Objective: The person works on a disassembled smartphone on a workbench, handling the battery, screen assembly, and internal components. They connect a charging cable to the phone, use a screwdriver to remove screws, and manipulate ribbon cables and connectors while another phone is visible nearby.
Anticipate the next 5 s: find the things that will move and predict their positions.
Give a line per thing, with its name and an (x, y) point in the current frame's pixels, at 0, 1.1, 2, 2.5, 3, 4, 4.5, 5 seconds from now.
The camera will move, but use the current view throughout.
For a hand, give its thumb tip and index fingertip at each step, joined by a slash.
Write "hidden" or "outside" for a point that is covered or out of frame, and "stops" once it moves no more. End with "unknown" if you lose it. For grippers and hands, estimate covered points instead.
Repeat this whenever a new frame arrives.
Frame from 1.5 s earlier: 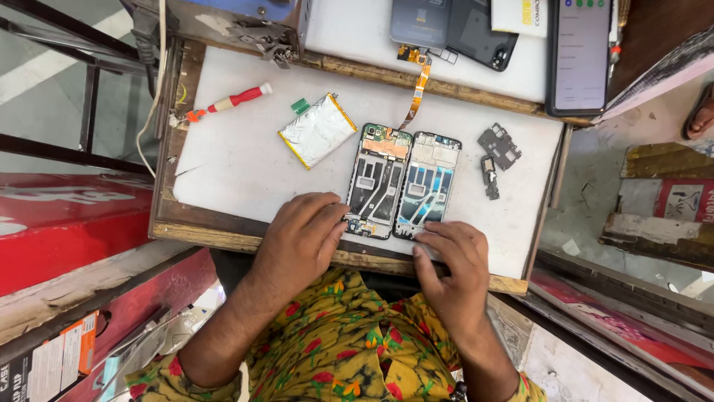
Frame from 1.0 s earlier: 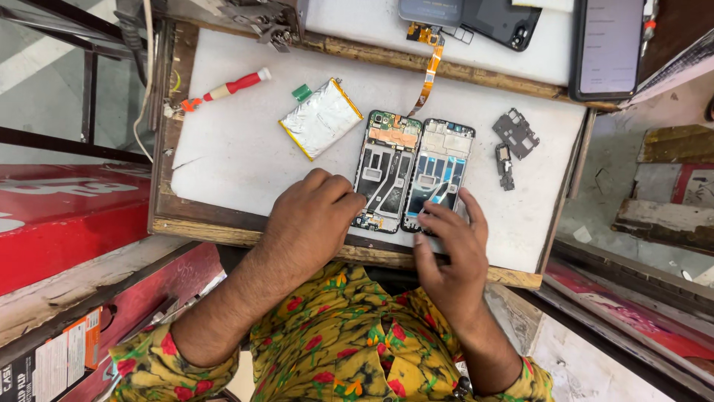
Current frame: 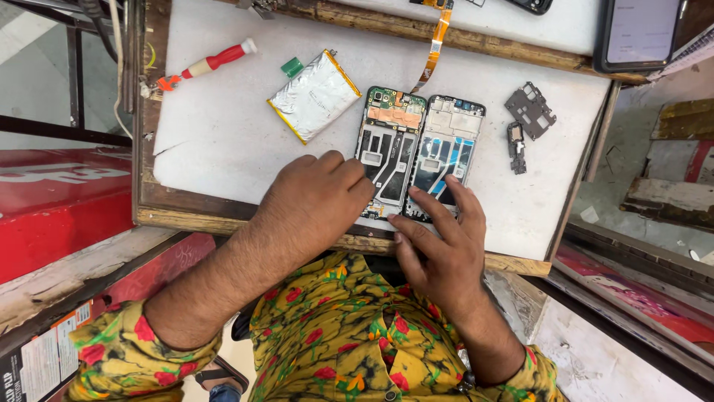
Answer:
green motherboard with copper shield: (395, 108) (395, 108) (395, 108) (395, 108) (395, 108) (400, 127) (403, 134) (394, 146)
left hand: (350, 203)/(352, 196) outside (346, 228)/(349, 196) (356, 226)/(357, 198) (358, 224)/(355, 199) (384, 128)/(391, 108) (385, 126)/(404, 98) (386, 151)/(395, 121)
right hand: (403, 239)/(396, 220) (406, 233)/(400, 218) (438, 226)/(438, 209) (458, 226)/(467, 202) (412, 227)/(407, 209) (388, 241)/(392, 221) stops

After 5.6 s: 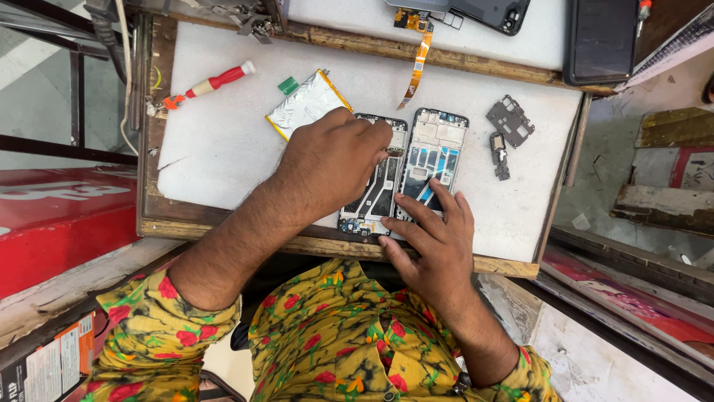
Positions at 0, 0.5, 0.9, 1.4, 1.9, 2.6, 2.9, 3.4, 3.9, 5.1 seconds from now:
green motherboard with copper shield: (390, 152) (393, 156) (393, 163) hidden hidden (387, 189) (387, 177) (383, 182) (382, 192) (381, 186)
left hand: (380, 157)/(379, 140) (371, 160)/(387, 136) (385, 170)/(382, 149) (378, 169)/(382, 154) (381, 184)/(389, 167) (381, 197)/(385, 173) (382, 186)/(382, 168) (392, 196)/(387, 178) (388, 208)/(384, 188) (392, 202)/(384, 183)
right hand: (383, 242)/(386, 222) (384, 240)/(387, 221) (384, 240)/(388, 221) (387, 239)/(391, 222) (386, 240)/(392, 221) (386, 240)/(390, 220) (385, 238)/(404, 208) (383, 238)/(391, 199) (391, 218)/(402, 187) (381, 210)/(389, 196)

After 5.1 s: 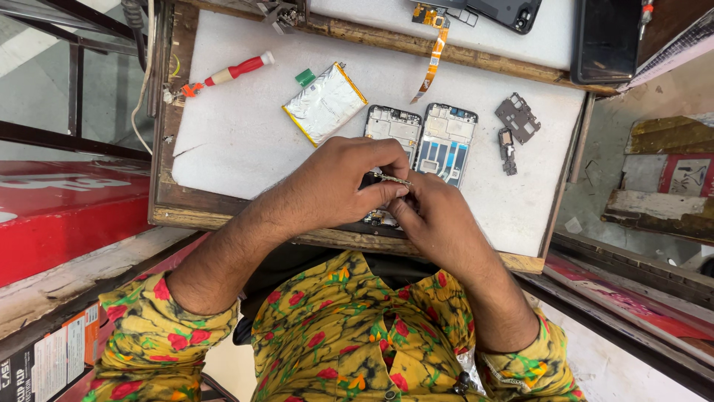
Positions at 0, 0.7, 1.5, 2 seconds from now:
green motherboard with copper shield: (389, 179) (401, 129) (396, 120) (394, 139)
left hand: (402, 193)/(395, 174) (386, 170)/(398, 119) (359, 226)/(362, 198) (377, 220)/(379, 191)
right hand: (389, 203)/(396, 190) (422, 232)/(415, 219) (401, 251)/(396, 232) (410, 195)/(420, 154)

